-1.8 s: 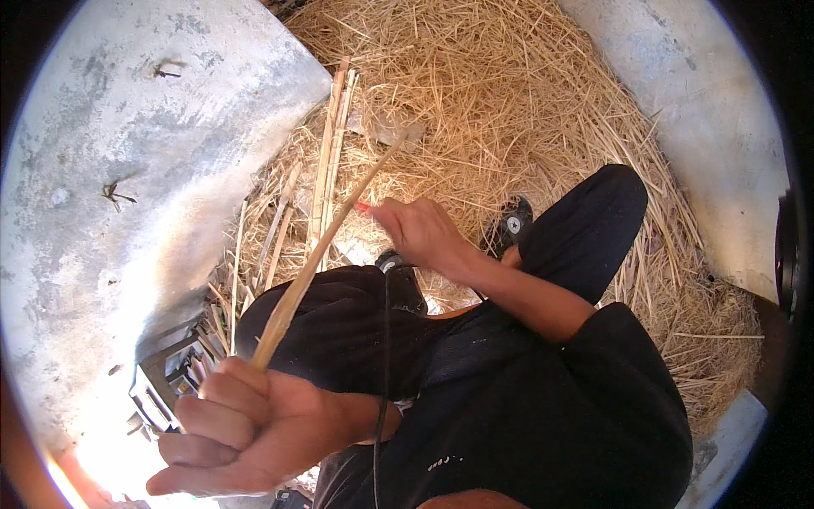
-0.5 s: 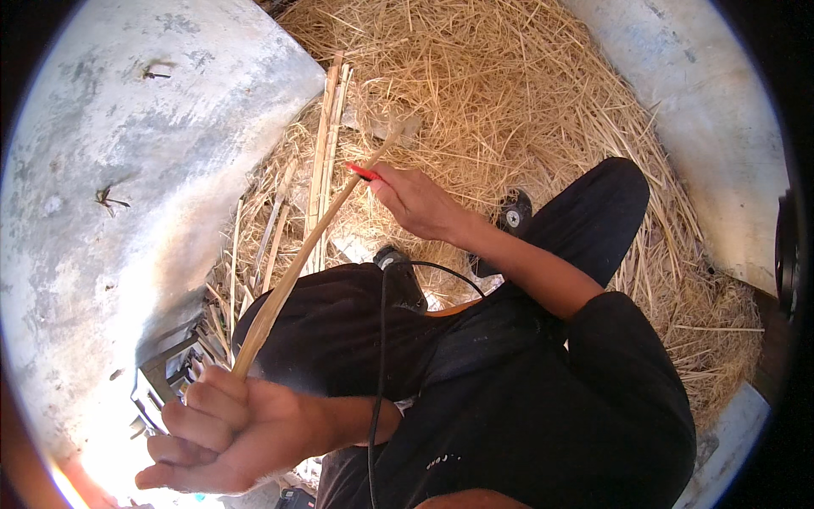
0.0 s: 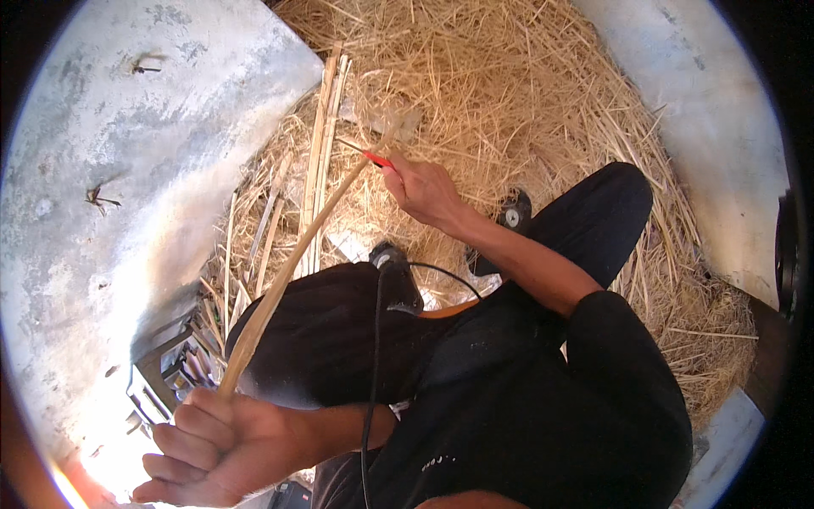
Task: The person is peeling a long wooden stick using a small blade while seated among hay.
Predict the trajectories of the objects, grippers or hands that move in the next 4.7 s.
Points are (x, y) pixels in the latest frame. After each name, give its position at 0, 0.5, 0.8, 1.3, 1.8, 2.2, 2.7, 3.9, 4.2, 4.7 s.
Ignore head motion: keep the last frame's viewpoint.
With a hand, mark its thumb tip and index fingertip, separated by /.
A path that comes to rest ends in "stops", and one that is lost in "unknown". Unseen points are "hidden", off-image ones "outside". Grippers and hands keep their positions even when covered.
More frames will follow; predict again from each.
long wooden stick: (301, 248) (310, 238) (311, 235) (315, 245) (329, 296) (339, 302) (313, 348) (329, 397) (343, 352) (345, 361)
small red-handled knife: (375, 159) (378, 137) (403, 138) (430, 136) (389, 198) (404, 184) (363, 198) (381, 180) (407, 175) (376, 190)
left hand: (163, 434)/(163, 420) (165, 452)/(161, 431) (147, 471)/(188, 460) (125, 476)/(194, 475) outside/(252, 493) outside/(278, 502) outside/(247, 484) outside/(280, 493) outside/(277, 493) outside/(282, 496)
right hand: (391, 173)/(400, 170) (395, 147)/(400, 147) (407, 140)/(414, 143) (436, 145)/(445, 149) (402, 213)/(403, 201) (410, 209)/(416, 201) (385, 217)/(391, 203) (402, 203)/(403, 199) (409, 190)/(413, 187) (394, 208)/(394, 198)

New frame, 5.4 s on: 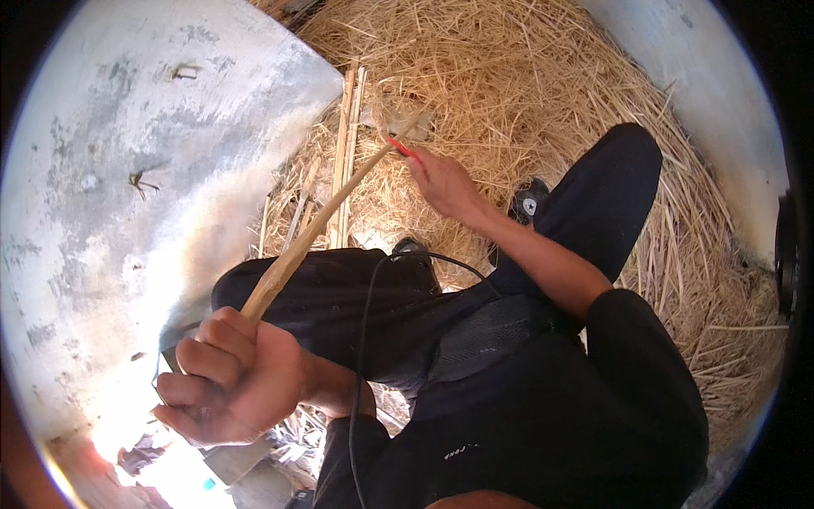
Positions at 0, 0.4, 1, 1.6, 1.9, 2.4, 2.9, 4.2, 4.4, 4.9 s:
long wooden stick: (324, 216) (316, 218) (311, 222) (280, 241) (288, 243) (295, 239) (298, 237) (306, 234) (274, 221) (285, 184)
small red-handled knife: (401, 148) (405, 148) (393, 169) (391, 172) (385, 171) (370, 192) (394, 173) (431, 159) (392, 167) (406, 151)
left hand: (153, 413)/(211, 399) (154, 414)/(211, 398) (168, 420)/(213, 397) (179, 431)/(234, 412) (165, 412)/(223, 399) (168, 402)/(224, 402) (172, 421)/(229, 402) (171, 412)/(232, 404) (130, 370)/(179, 378) (103, 334)/(152, 344)
right hand: (411, 168)/(416, 170) (415, 170)/(418, 171) (407, 186)/(409, 184) (408, 187)/(391, 183) (401, 184)/(411, 185) (396, 200)/(403, 198) (408, 180)/(418, 181) (432, 170)/(442, 172) (407, 175)/(422, 180) (411, 162)/(424, 165)

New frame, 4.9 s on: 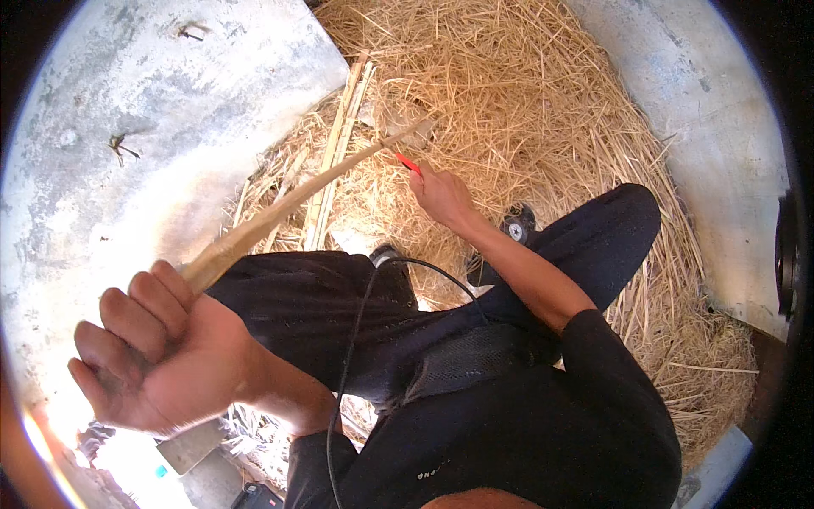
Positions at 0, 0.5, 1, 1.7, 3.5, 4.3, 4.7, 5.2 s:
long wooden stick: (303, 193) (315, 204) (328, 196) (331, 214) (351, 206) (323, 218) (327, 210) (334, 213)
small red-handled knife: (406, 162) (405, 155) (411, 139) (400, 163) (404, 166) (410, 158) stops
left hand: (79, 356)/(136, 368) (110, 407)/(170, 404) (101, 418)/(176, 410) (141, 443)/(173, 398) (122, 452)/(192, 433) (126, 461)/(172, 417) (123, 453)/(172, 410) (143, 480)/(158, 417)
right hand: (411, 175)/(421, 178) (411, 166)/(419, 170) (422, 158)/(427, 164) (407, 176)/(413, 182) (410, 175)/(421, 182) (415, 173)/(423, 177) (411, 176)/(419, 179) (414, 170)/(420, 175)

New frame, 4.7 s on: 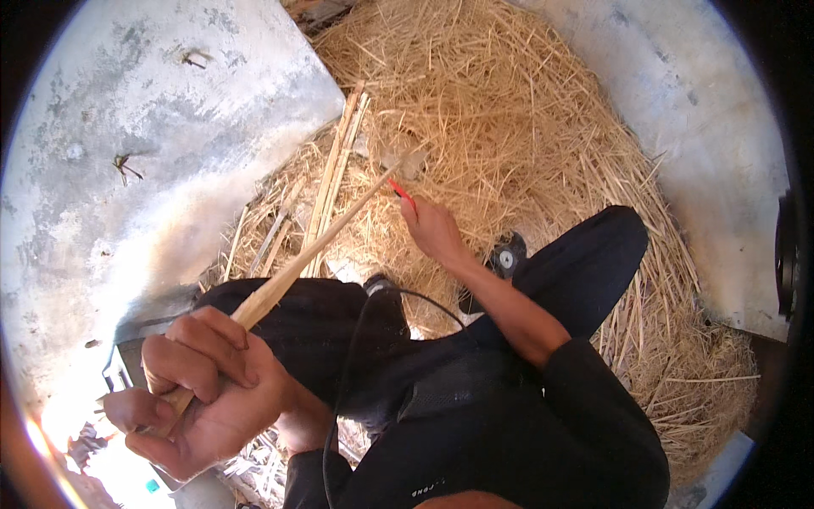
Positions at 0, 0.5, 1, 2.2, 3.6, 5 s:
long wooden stick: (319, 244) (326, 247) (339, 246) (359, 252) (338, 231) (348, 244)
small red-handled knife: (398, 190) (400, 188) (402, 202) (405, 191) (426, 180) (393, 186)
left hand: (125, 451)/(174, 416) (141, 478)/(162, 420) (144, 458)/(182, 430) (164, 482)/(199, 436) (121, 456)/(144, 391) (144, 462)/(194, 418)
right hand: (404, 207)/(412, 210) (407, 202)/(413, 206) (408, 208)/(415, 220) (418, 195)/(414, 198) (436, 191)/(440, 199) (403, 193)/(411, 191)

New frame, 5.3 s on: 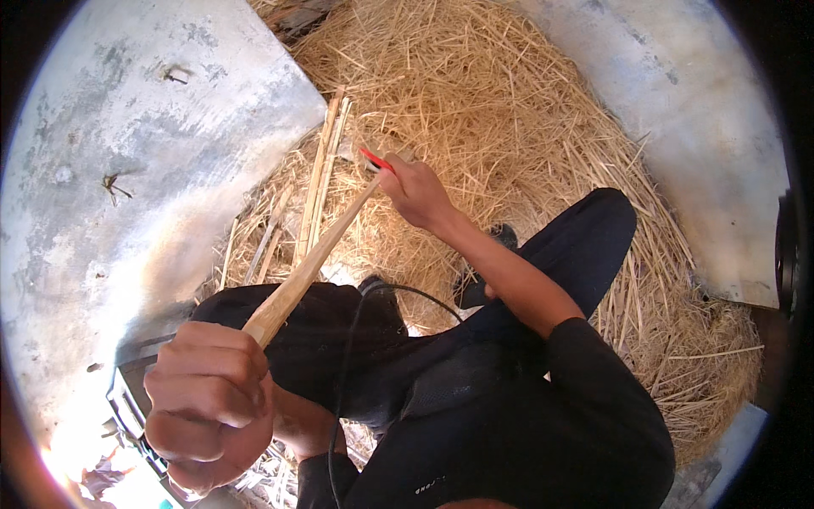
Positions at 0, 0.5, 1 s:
long wooden stick: (328, 242) (327, 261) (339, 258)
small red-handled knife: (375, 160) (403, 187) (410, 189)
left hand: (178, 477)/(227, 431) (227, 500)/(269, 450) (227, 501)/(268, 445)
right hand: (387, 180)/(395, 182) (404, 199)/(413, 199) (409, 197)/(416, 195)

